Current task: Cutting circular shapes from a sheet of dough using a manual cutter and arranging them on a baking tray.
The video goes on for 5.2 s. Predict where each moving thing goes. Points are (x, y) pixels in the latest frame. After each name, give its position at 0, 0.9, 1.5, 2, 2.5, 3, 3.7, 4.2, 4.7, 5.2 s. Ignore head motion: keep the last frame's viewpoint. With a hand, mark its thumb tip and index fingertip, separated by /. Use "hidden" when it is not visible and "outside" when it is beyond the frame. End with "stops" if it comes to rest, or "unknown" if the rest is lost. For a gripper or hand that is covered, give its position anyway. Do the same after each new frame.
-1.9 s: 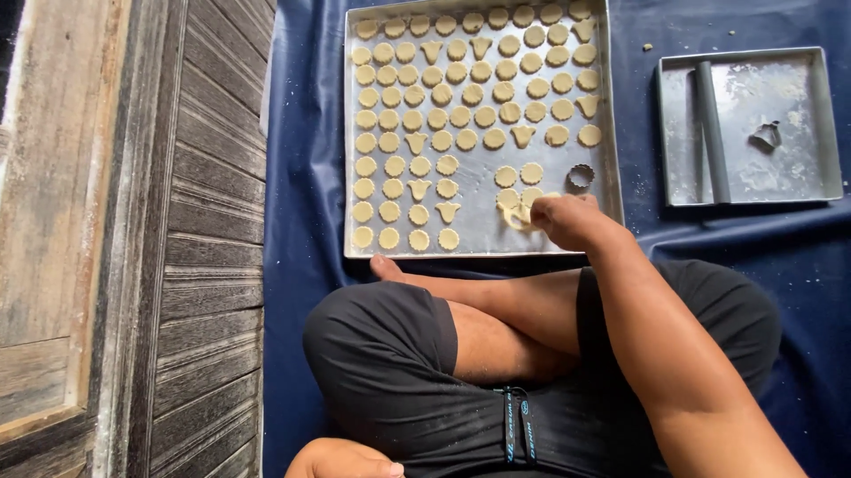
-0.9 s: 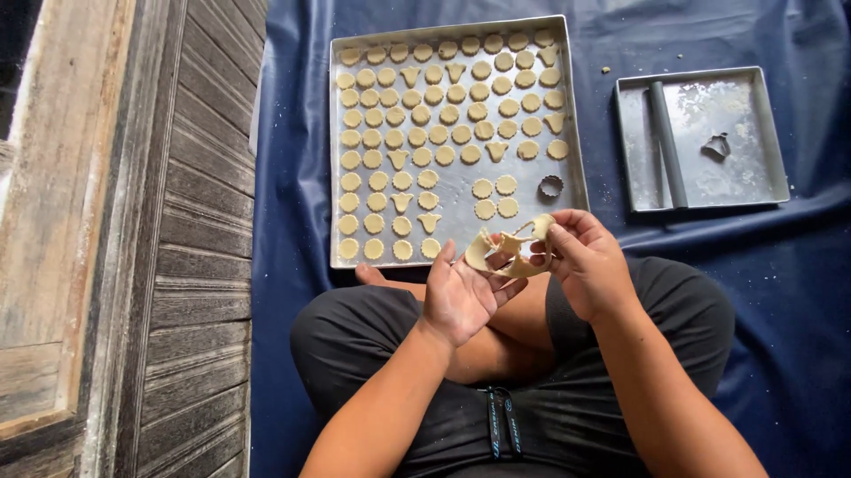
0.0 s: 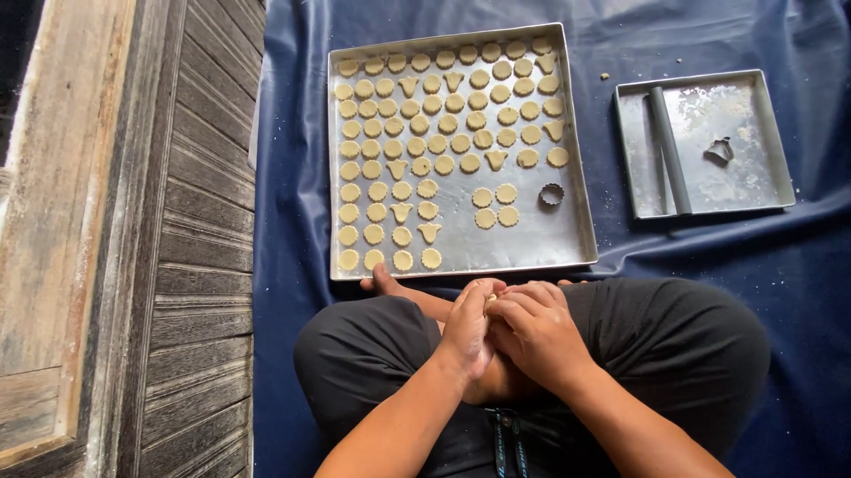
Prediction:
leftover piece of dough: (491, 301) (477, 244) (468, 207) (489, 202) (492, 194) (494, 204) stops
left hand: (485, 285)/(502, 286) (458, 203)/(462, 181) (452, 186)/(483, 191) (486, 213)/(489, 194) (487, 197)/(482, 194) (484, 206)/(487, 199) (496, 221)/(494, 196) (492, 217)/(486, 192) (492, 213)/(484, 209) (490, 215)/(489, 208)
right hand: (490, 326)/(488, 307) (485, 276)/(491, 249) (471, 219)/(472, 203) (485, 215)/(499, 188) (494, 213)/(504, 185) (497, 212)/(495, 207) (500, 206)/(506, 193) (502, 209)/(504, 199) (501, 210)/(505, 196) (494, 210)/(500, 200)

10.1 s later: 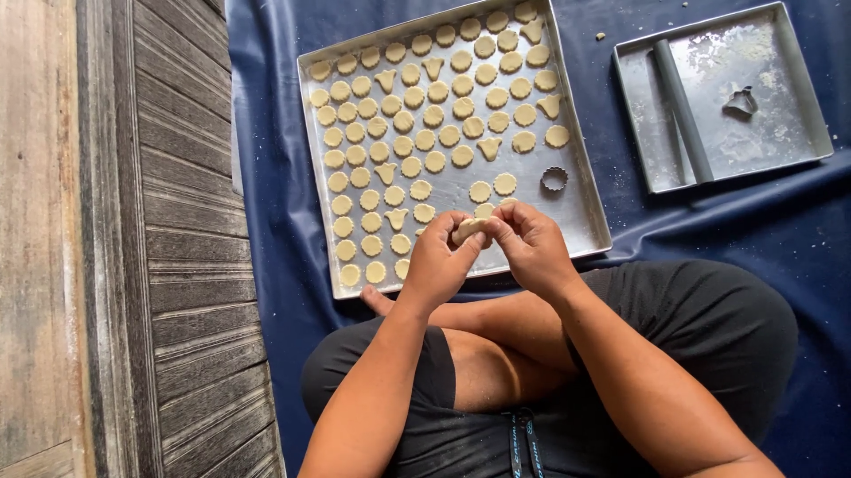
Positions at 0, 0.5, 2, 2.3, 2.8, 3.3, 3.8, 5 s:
left hand: (483, 235)/(476, 224) (473, 231)/(471, 224) (473, 239)/(472, 237) (474, 241)/(470, 241) (475, 232)/(478, 234) (471, 232)/(473, 229) (473, 243)/(470, 235) (477, 241)/(477, 238)

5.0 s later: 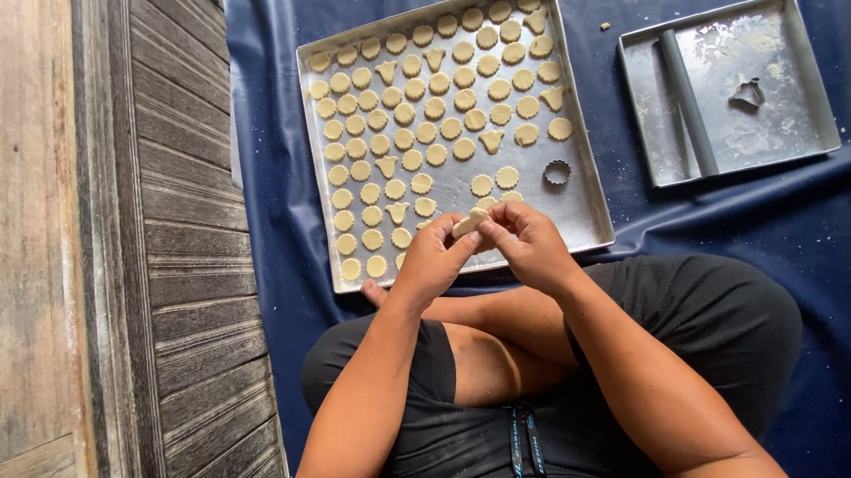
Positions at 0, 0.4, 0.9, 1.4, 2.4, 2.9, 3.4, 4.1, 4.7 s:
leftover piece of dough: (469, 223) (466, 218) (372, 184) (349, 171) (345, 172) (352, 171) stops
round dough cutout: (483, 185) (483, 185) (483, 185) (480, 182) (461, 224) stops
round dough cutout: (507, 177) (507, 177) (507, 177) (507, 177) (507, 177) (507, 177) (507, 175) (464, 245) (467, 252)
left hand: (475, 236)/(475, 233) (461, 225)/(457, 215) (362, 174)/(360, 168) (338, 160)/(338, 153) (336, 159)/(335, 151) (343, 158)/(342, 151) (345, 159)/(342, 150) stops
right hand: (483, 222)/(479, 221) (508, 193)/(500, 183) (490, 180)/(488, 168) (488, 188)/(486, 175) (460, 218)/(455, 217) (457, 225)/(457, 217) (513, 178)/(514, 174) (471, 238)/(467, 237) (469, 248)/(469, 246)

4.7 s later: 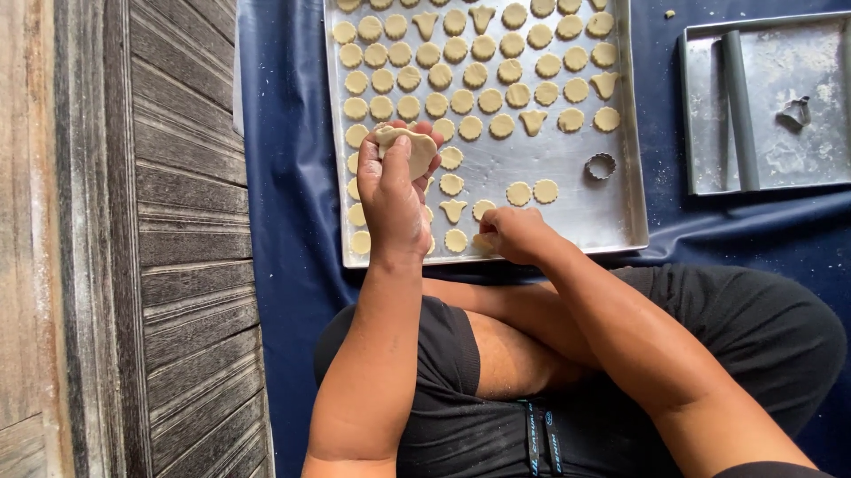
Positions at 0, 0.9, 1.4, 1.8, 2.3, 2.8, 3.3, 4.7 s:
leftover piece of dough: (408, 150) (407, 152) (410, 151) (412, 147) (375, 151) (376, 150) (383, 137) (345, 199)
round fluted metal cutter: (600, 166) (600, 166) (600, 166) (600, 166) (600, 166) (600, 166) (600, 166) (629, 152)
round dough cutout: (519, 194) (513, 195) (488, 184) (481, 181) stops
round dough cutout: (545, 191) (545, 191) (545, 191) (545, 191) (547, 193) (516, 176) (479, 147) (489, 164)
left hand: (403, 138)/(398, 125) (402, 138)/(397, 127) (405, 138)/(399, 125) (407, 136)/(403, 124) (366, 137)/(362, 127) (364, 133)/(361, 122) (371, 124)/(370, 113) (310, 162)/(331, 181)
right hand: (489, 239)/(487, 236) (525, 196)/(521, 188) (498, 182)/(497, 180) (488, 182)/(488, 168) (552, 193)/(554, 187) (522, 177)/(521, 167) (486, 151)/(487, 147) (633, 169)/(630, 148)

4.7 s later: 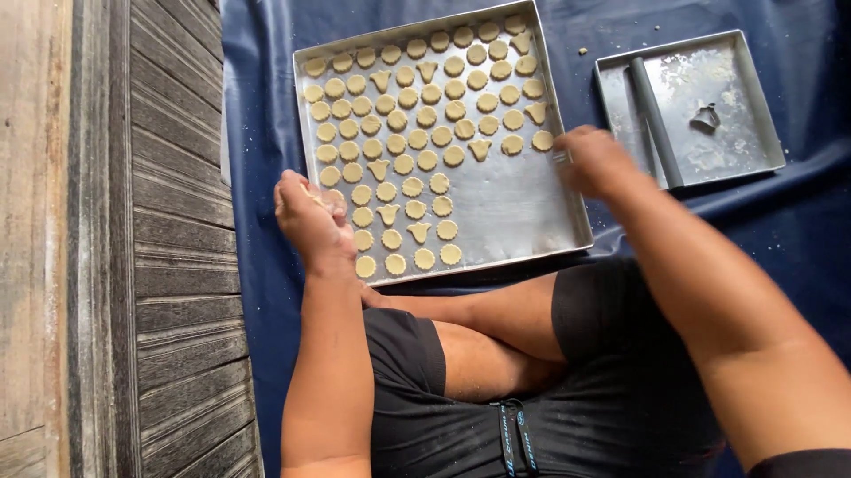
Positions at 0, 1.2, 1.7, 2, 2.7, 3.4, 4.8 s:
leftover piece of dough: (316, 199) (282, 215) (483, 250) (501, 241) (486, 244) (502, 263) (497, 256)
round fluted metal cutter: (562, 157) (639, 134) stops
left hand: (286, 170)/(304, 184) (242, 190)/(261, 211) (473, 236)/(470, 239) (502, 246)/(501, 234) (483, 238)/(485, 230) (488, 236)/(494, 262) (479, 233)/(492, 260)
right hand: (568, 169)/(563, 153) (575, 163)/(576, 158) (495, 233)/(496, 215) (504, 230)/(503, 238) (494, 229)/(498, 238) (502, 235)/(504, 260) (487, 256)/(503, 273)

